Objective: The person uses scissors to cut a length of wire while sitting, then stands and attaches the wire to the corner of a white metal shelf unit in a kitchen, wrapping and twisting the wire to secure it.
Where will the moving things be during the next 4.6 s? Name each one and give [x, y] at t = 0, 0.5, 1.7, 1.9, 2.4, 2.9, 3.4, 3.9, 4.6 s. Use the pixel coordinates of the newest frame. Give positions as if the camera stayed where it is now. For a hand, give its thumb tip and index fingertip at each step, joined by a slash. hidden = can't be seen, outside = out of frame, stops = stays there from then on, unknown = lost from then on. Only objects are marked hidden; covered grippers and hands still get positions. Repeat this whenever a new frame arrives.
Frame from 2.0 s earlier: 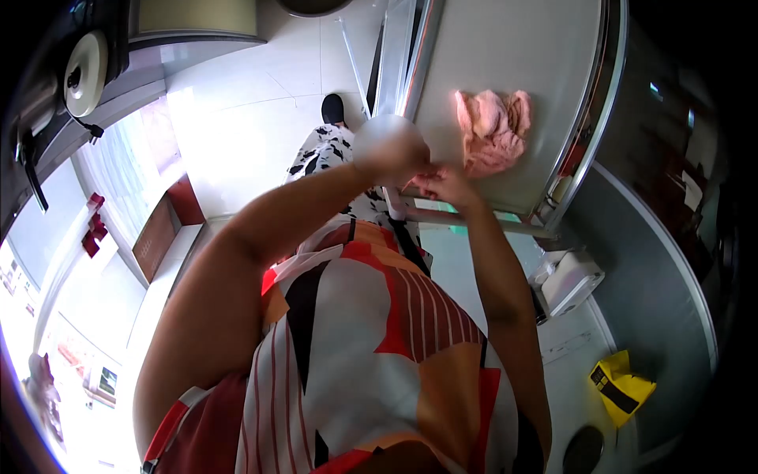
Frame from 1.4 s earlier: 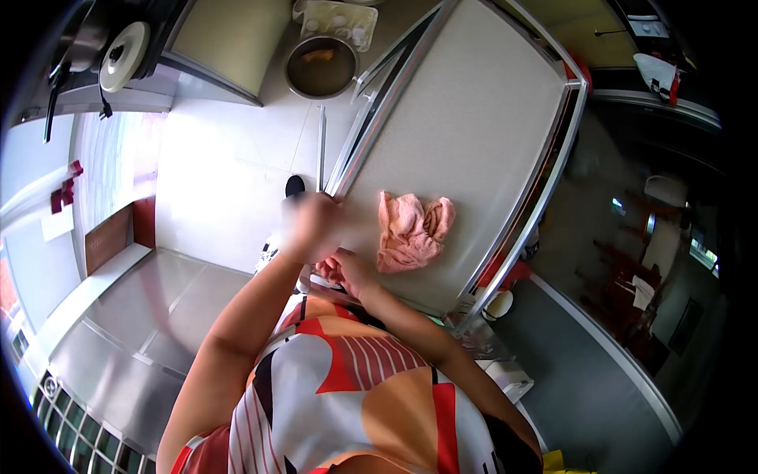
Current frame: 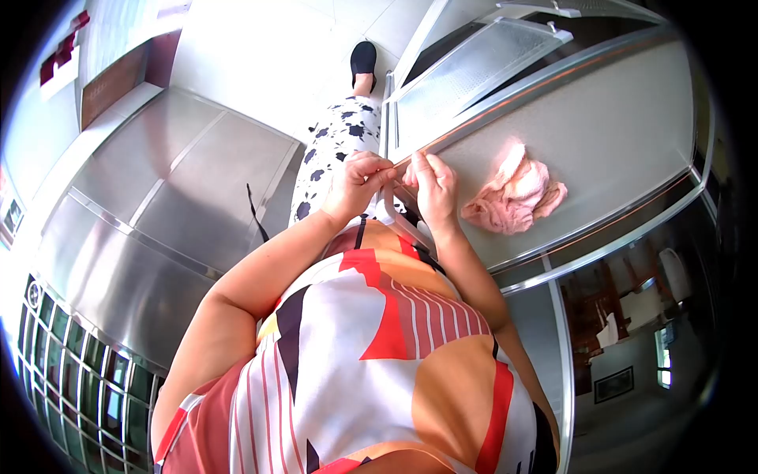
thin copper-colored wire: [403, 164] [392, 165] [392, 159] [395, 159] [407, 160] [426, 148] [430, 149] [424, 155] [402, 167]
left hand: [390, 175]/[390, 170] [384, 165]/[380, 163] [389, 167]/[381, 165] [393, 168]/[392, 163] [391, 167]/[388, 162] [394, 173]/[384, 172] [398, 175]/[396, 172] [396, 167]/[389, 166] [379, 158]/[374, 162]
right hand: [416, 153]/[413, 177] [397, 195]/[407, 198] [375, 131]/[388, 135] [377, 133]/[390, 137] [400, 129]/[410, 118] [469, 136]/[475, 133] [461, 139]/[469, 140] [456, 142]/[464, 142] [424, 153]/[430, 156]

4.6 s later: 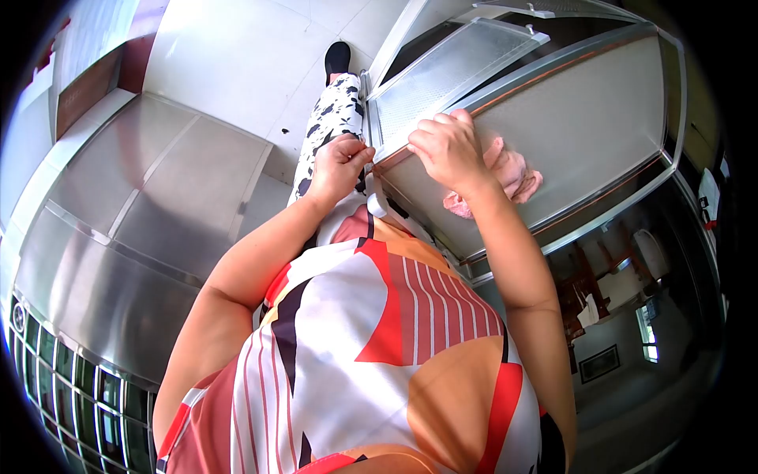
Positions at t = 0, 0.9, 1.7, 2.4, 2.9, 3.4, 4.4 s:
thin copper-colored wire: [393, 159] [375, 160] [376, 157] [374, 163] [376, 163] [377, 165] [380, 155]
left hand: [370, 152]/[364, 156] [376, 142]/[370, 145] [374, 170]/[370, 163] [372, 170]/[368, 167] [373, 168]/[368, 161] [373, 171]/[373, 167] [380, 183]/[373, 167]
right hand: [416, 145]/[422, 148] [384, 159]/[392, 160] [381, 157]/[389, 161] [380, 162]/[381, 161] [384, 163]/[385, 164] [386, 163]/[388, 164] [391, 162]/[390, 162]

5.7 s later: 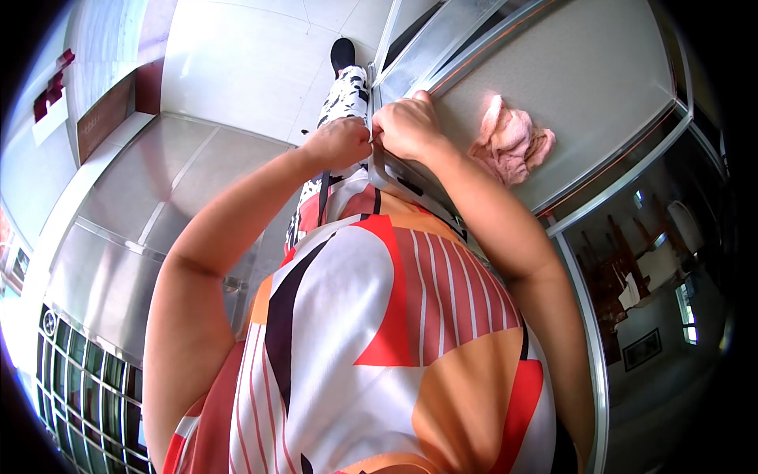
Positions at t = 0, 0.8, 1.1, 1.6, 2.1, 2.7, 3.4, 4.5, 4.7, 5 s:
thin copper-colored wire: [372, 137] [371, 141] [372, 142] [364, 145] [375, 143] [378, 143] [367, 136] [371, 148] [358, 148] [359, 153]
left hand: [363, 145]/[362, 146] [354, 141]/[360, 150] [353, 142]/[355, 149] [360, 156]/[357, 157] [361, 157]/[353, 153] [361, 154]/[353, 151] [358, 148]/[356, 138] [389, 138]/[376, 131] [396, 146]/[380, 144] [396, 150]/[385, 146]
right hand: [384, 134]/[383, 134] [385, 134]/[379, 137] [383, 132]/[384, 131] [375, 143]/[372, 137] [385, 151]/[390, 150] [387, 149]/[392, 149] [371, 142]/[374, 140] [350, 149]/[354, 154] [355, 155]/[360, 159] [356, 162]/[357, 168]

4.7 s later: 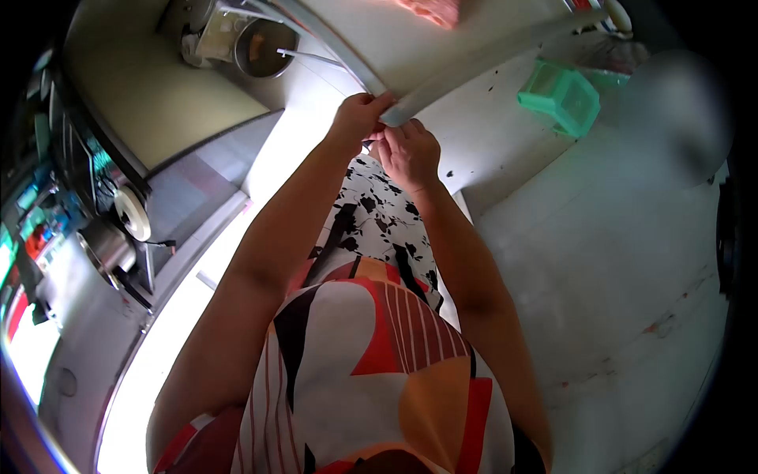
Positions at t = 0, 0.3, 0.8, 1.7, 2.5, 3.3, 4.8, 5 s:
thin copper-colored wire: [379, 130] [386, 132] [382, 108] [370, 98] [365, 98] [380, 101] stops
left hand: [390, 92]/[392, 107] [398, 93]/[398, 103] [378, 138]/[386, 117] [384, 112]/[389, 111] [383, 109]/[388, 110] [388, 113]/[390, 112] [375, 108]/[373, 112] [380, 112]/[378, 120]
right hand: [383, 136]/[388, 132] [393, 138]/[399, 139] [355, 143]/[360, 143] [365, 93]/[367, 89] [351, 94]/[349, 93] [379, 97]/[380, 91] [382, 106]/[384, 104] [386, 104]/[387, 100]

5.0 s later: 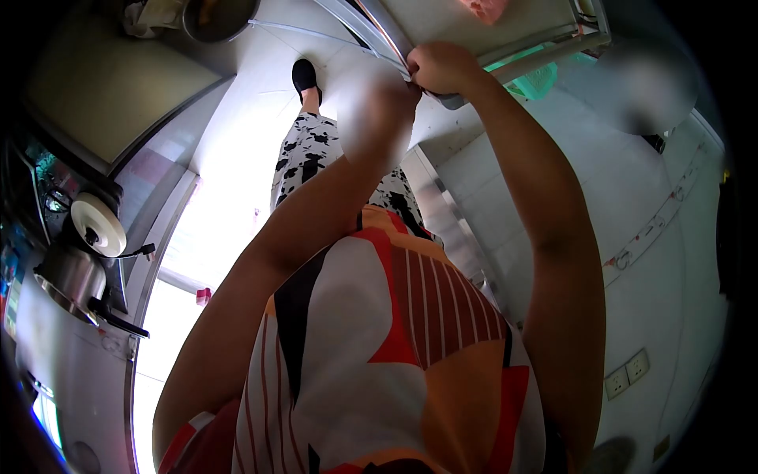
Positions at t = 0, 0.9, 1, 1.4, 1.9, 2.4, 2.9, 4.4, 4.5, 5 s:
thin copper-colored wire: [412, 76] [404, 72] [402, 74] [406, 74] [413, 79] [414, 81] [409, 77] [440, 94] [435, 89] [428, 87]
left hand: [419, 85]/[411, 92] [421, 83]/[407, 82] [418, 82]/[406, 83] [417, 82]/[411, 86] [413, 87]/[415, 86] [409, 89]/[413, 87] [407, 88]/[411, 86] [431, 86]/[436, 84] [428, 89]/[432, 85] [421, 87]/[427, 85]
right hand: [423, 78]/[419, 74] [417, 75]/[416, 68] [416, 74]/[416, 68] [418, 75]/[416, 68] [423, 81]/[423, 75] [425, 86]/[420, 80] [417, 77]/[424, 73] [420, 117]/[429, 115] [436, 100]/[428, 102] [429, 92]/[420, 99]

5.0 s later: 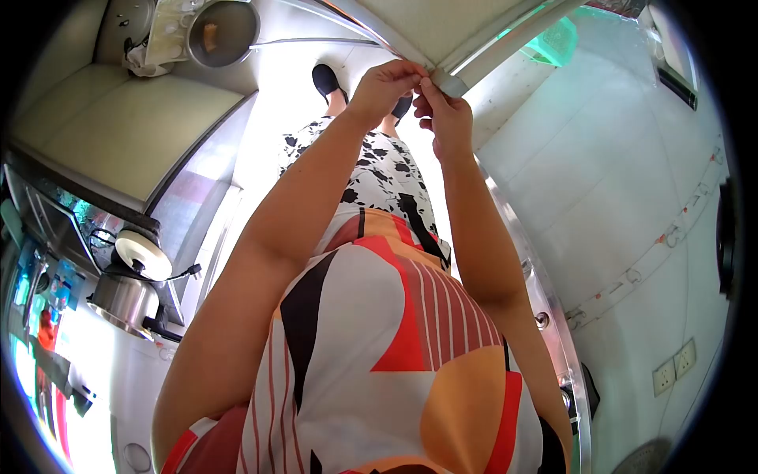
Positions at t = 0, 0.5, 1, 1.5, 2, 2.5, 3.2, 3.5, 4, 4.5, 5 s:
left hand: [416, 79]/[423, 75] [413, 78]/[422, 74] [413, 79]/[422, 76] [412, 77]/[418, 72] [416, 84]/[415, 79] [415, 80]/[415, 74] [416, 82]/[413, 81] [402, 83]/[394, 70] [418, 81]/[421, 74] stops
right hand: [425, 83]/[419, 92] [424, 83]/[421, 91] [420, 84]/[419, 92] [422, 84]/[419, 91] [430, 88]/[428, 97] [423, 84]/[418, 90] [425, 89]/[429, 99] [427, 91]/[436, 107] [431, 93]/[438, 108] [432, 91]/[418, 100] [431, 90]/[422, 92]

